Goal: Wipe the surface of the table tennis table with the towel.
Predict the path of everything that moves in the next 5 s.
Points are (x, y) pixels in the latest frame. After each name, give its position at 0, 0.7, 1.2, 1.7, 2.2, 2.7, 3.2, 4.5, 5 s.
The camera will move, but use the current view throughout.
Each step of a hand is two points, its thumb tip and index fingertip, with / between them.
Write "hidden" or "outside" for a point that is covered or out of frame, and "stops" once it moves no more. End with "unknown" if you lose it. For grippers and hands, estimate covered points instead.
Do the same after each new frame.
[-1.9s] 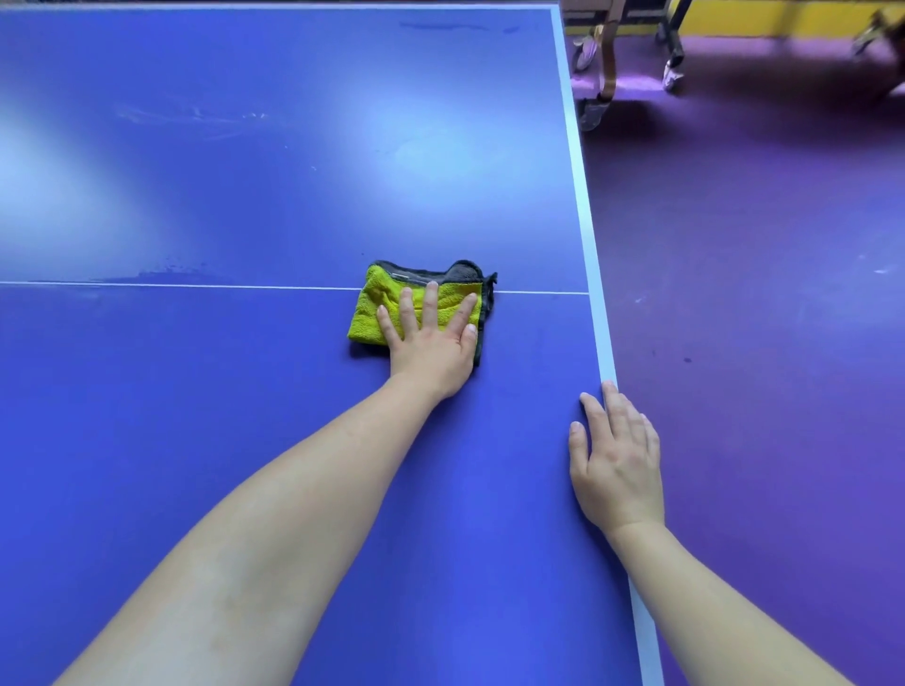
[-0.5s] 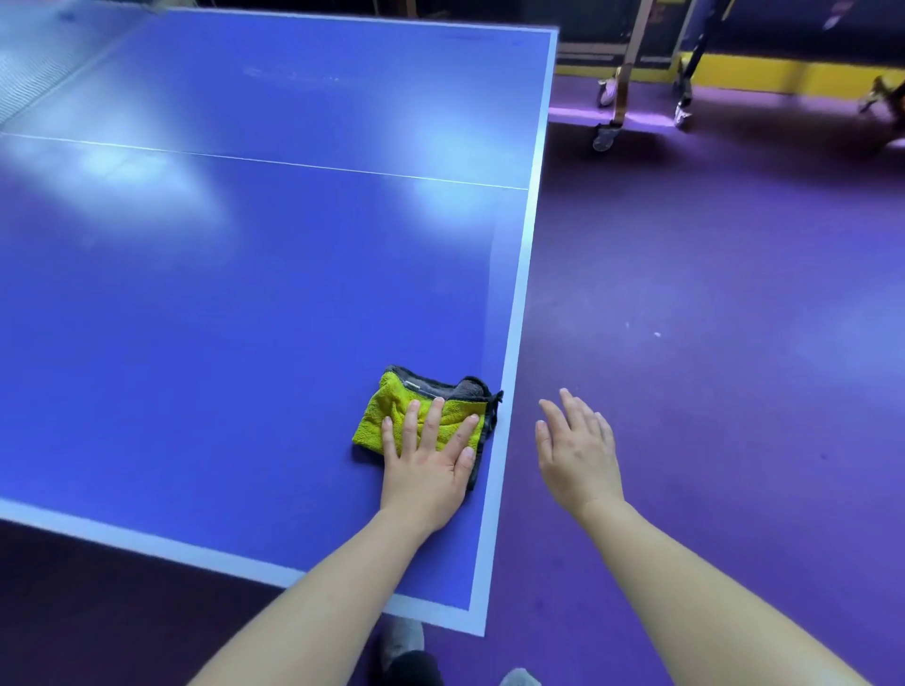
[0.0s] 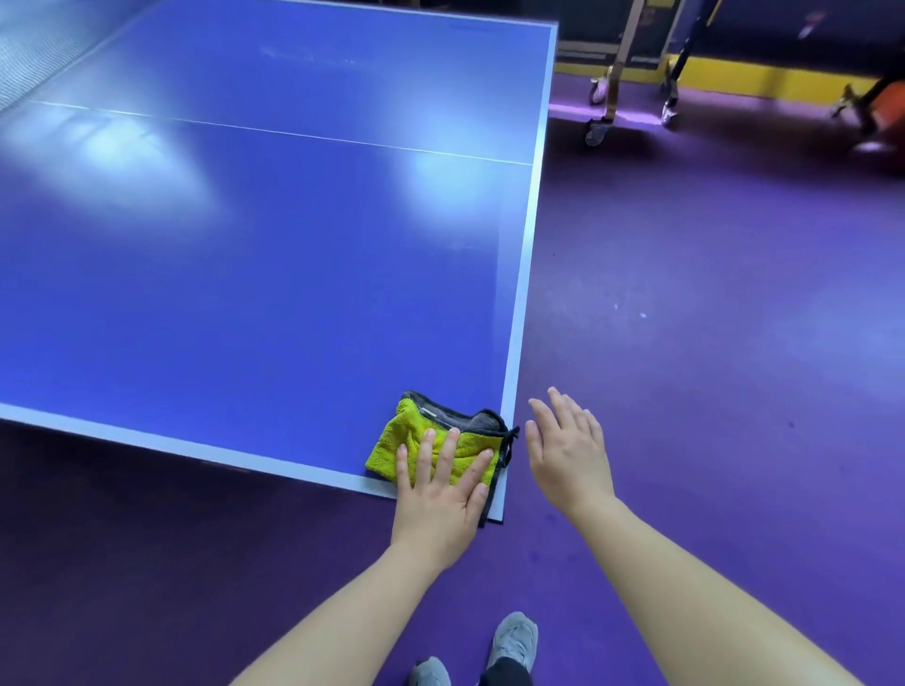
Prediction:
yellow-green towel with dark gray trim: (440, 448) (482, 369) (511, 218) (515, 172) (507, 240) (375, 275) outside outside outside
left hand: (478, 486)/(480, 450) (525, 396)/(520, 370) (545, 228)/(536, 209) (547, 188)/(540, 163) (530, 289)/(539, 264) (345, 281)/(371, 268) outside outside outside
right hand: (533, 424)/(535, 409) (550, 353)/(550, 347) (570, 254)/(570, 259) (570, 228)/(569, 233) (549, 239)/(549, 230) (406, 278)/(403, 258) (2, 246)/outside outside outside

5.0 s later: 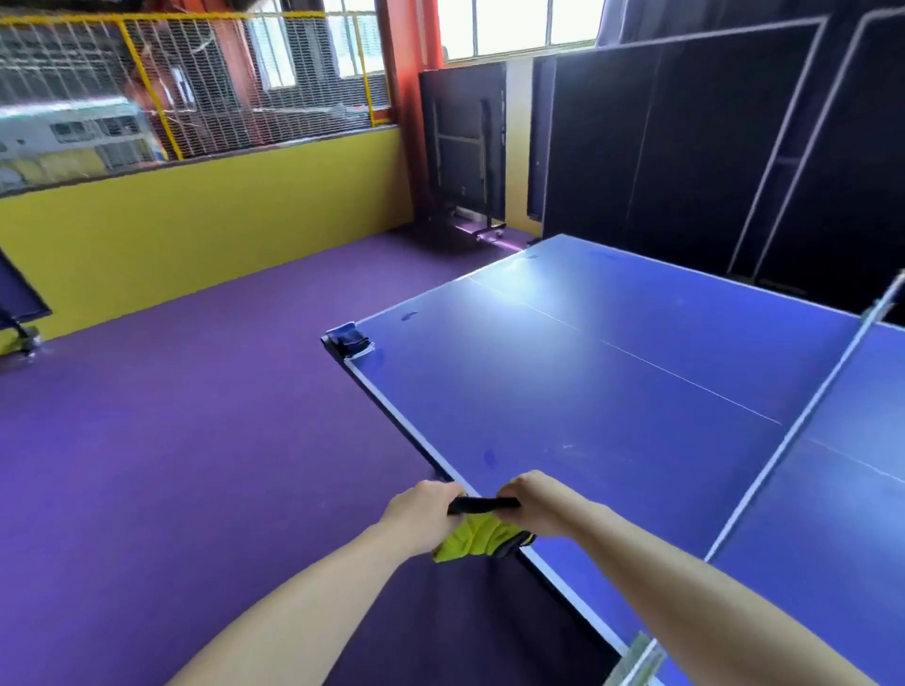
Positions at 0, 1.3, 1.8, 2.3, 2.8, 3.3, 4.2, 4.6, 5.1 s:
yellow-green towel with dark gray trim: (481, 528) (673, 387) (692, 410) (697, 424) (755, 432) (741, 422) (608, 359) stops
left hand: (459, 510)/(456, 512) (662, 368)/(661, 371) (665, 408)/(674, 409) (634, 405)/(635, 401) (635, 397)/(640, 388) (636, 399)/(640, 390) (548, 337)/(554, 329) stops
right hand: (504, 508)/(518, 515) (704, 390)/(692, 390) (722, 423)/(722, 421) (683, 413)/(699, 410) (744, 421)/(757, 419) (724, 410)/(740, 408) (597, 351)/(611, 347) stops

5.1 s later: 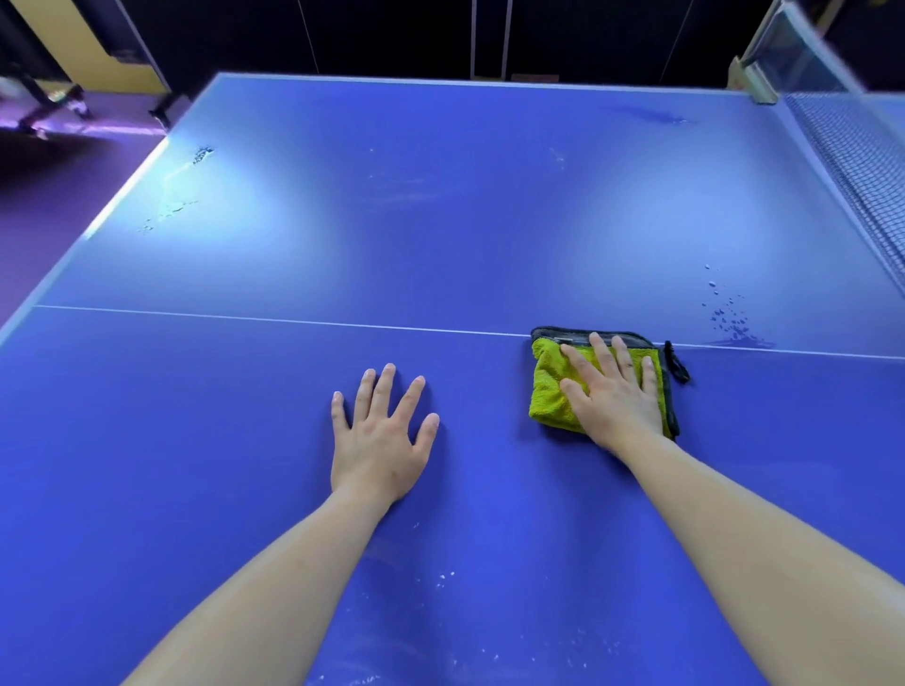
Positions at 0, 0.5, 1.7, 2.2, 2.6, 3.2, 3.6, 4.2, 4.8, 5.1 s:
yellow-green towel with dark gray trim: (602, 382) (622, 390) (368, 365) (324, 356) (399, 359) (258, 352) (104, 332) (31, 360) (119, 396) (226, 416)
left hand: (429, 415)/(413, 372) (427, 418)/(413, 376) (168, 399)/(176, 363) (147, 408)/(154, 368) (150, 407)/(155, 369) (48, 402)/(98, 371) outside outside outside/(4, 401) (99, 442)/(111, 403)
right hand: (568, 380)/(568, 346) (562, 372)/(587, 342) (305, 344)/(343, 318) (261, 340)/(302, 313) (338, 339)/(383, 316) (200, 331)/(246, 308) (35, 323)/(82, 295) outside (51, 406)/(91, 367) (162, 423)/(199, 382)

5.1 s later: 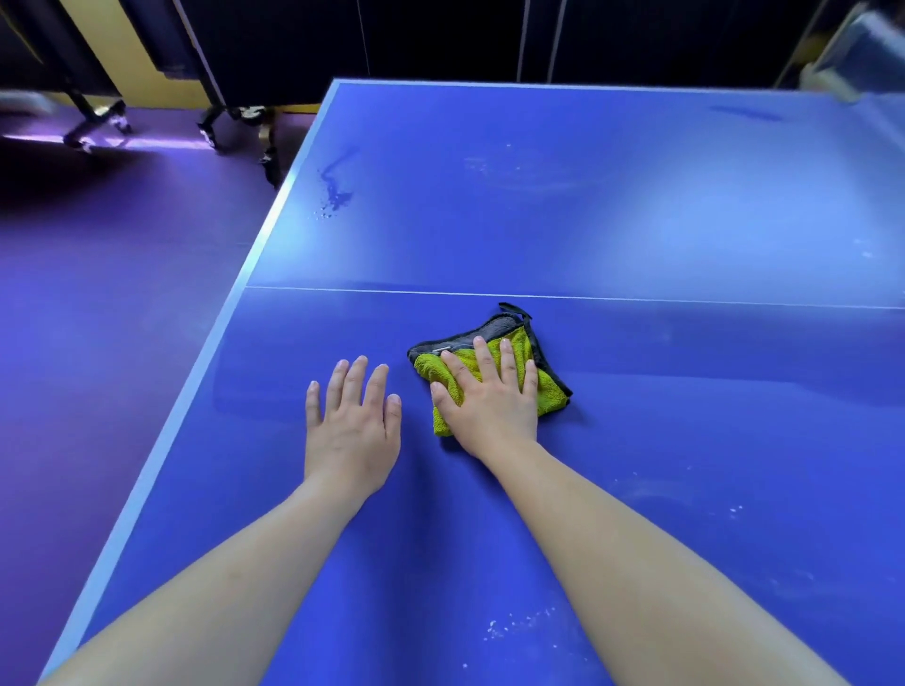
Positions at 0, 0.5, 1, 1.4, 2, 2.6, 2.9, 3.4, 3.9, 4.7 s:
yellow-green towel with dark gray trim: (489, 375) (712, 383) (841, 396) outside outside outside outside outside (739, 463) (779, 462)
left hand: (389, 398)/(378, 365) (612, 415)/(589, 378) (741, 409)/(715, 375) (884, 419)/(848, 383) outside outside outside (869, 467)/(823, 422) (521, 469)/(509, 428) (492, 467)/(485, 436)
right hand: (437, 381)/(449, 346) (666, 388)/(663, 354) (794, 396)/(786, 362) outside outside outside outside outside (672, 457)/(679, 417) (748, 456)/(721, 410)

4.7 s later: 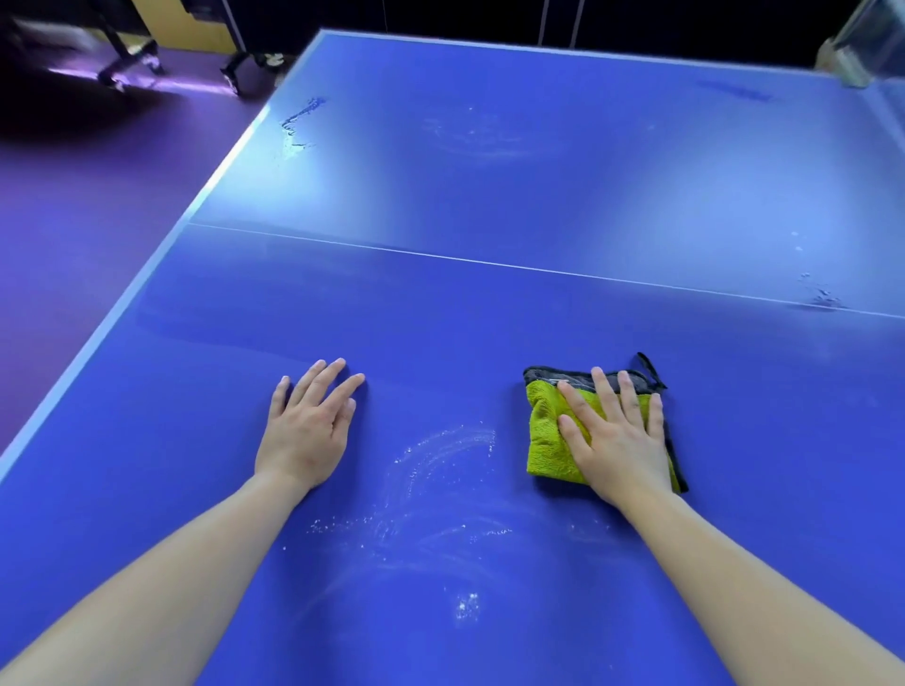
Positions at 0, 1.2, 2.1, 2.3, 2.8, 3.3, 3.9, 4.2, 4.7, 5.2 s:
yellow-green towel with dark gray trim: (600, 427) (172, 362) (106, 384) (167, 392) (354, 424) (213, 424) (90, 451) (197, 493) (485, 540) (605, 548)
left hand: (343, 401)/(354, 376) (16, 400)/(50, 373) outside (2, 403)/(18, 376) (219, 459)/(240, 423) (38, 468)/(45, 434) outside (66, 473)/(76, 439) (346, 566)/(346, 523) (509, 578)/(503, 528)
right hand: (569, 418)/(568, 378) (123, 345)/(160, 316) (50, 392)/(87, 350) (109, 403)/(155, 360) (308, 428)/(330, 386) (157, 422)/(184, 380) (20, 474)/(70, 424) (130, 520)/(170, 465) (434, 566)/(445, 495) (560, 566)/(563, 499)

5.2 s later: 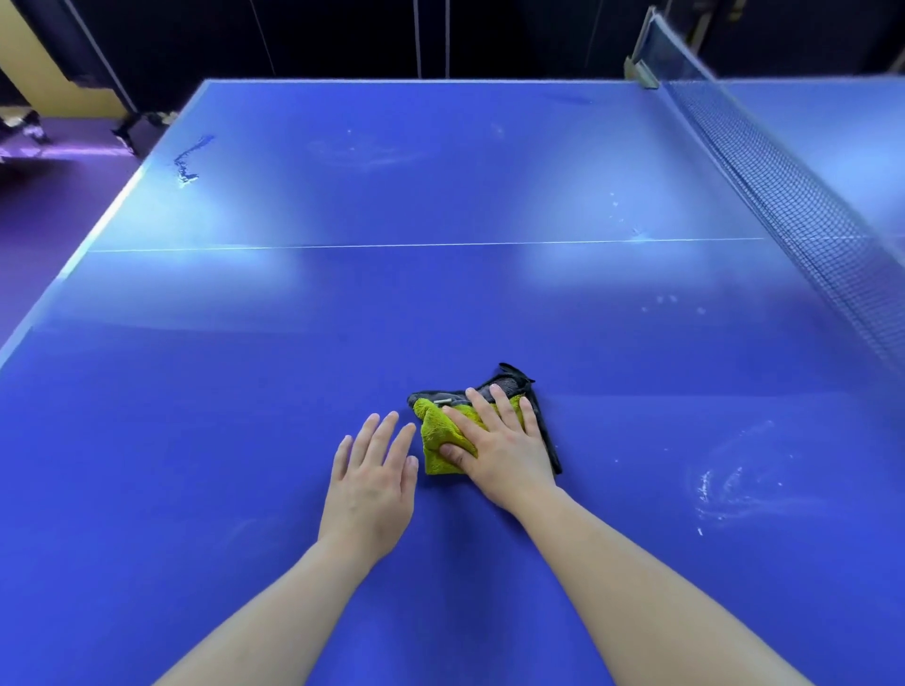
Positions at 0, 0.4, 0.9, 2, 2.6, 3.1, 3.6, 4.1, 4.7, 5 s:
yellow-green towel with dark gray trim: (482, 426) (551, 409) (659, 399) (895, 450) outside outside outside (807, 496) (632, 498) (677, 505)
left hand: (406, 459)/(404, 434) (464, 439)/(457, 417) (599, 432)/(583, 410) (767, 458)/(742, 434) (769, 477)/(743, 454) (802, 475)/(768, 458) (755, 471)/(733, 447) (603, 472)/(589, 446) (492, 528)/(485, 493) (515, 540)/(504, 502)
right hand: (445, 442)/(450, 402) (517, 419)/(520, 382) (629, 406)/(623, 373) (853, 427)/(866, 410) (904, 450)/outside outside outside/(899, 456) (770, 478)/(760, 445) (589, 480)/(592, 442) (638, 492)/(638, 449)

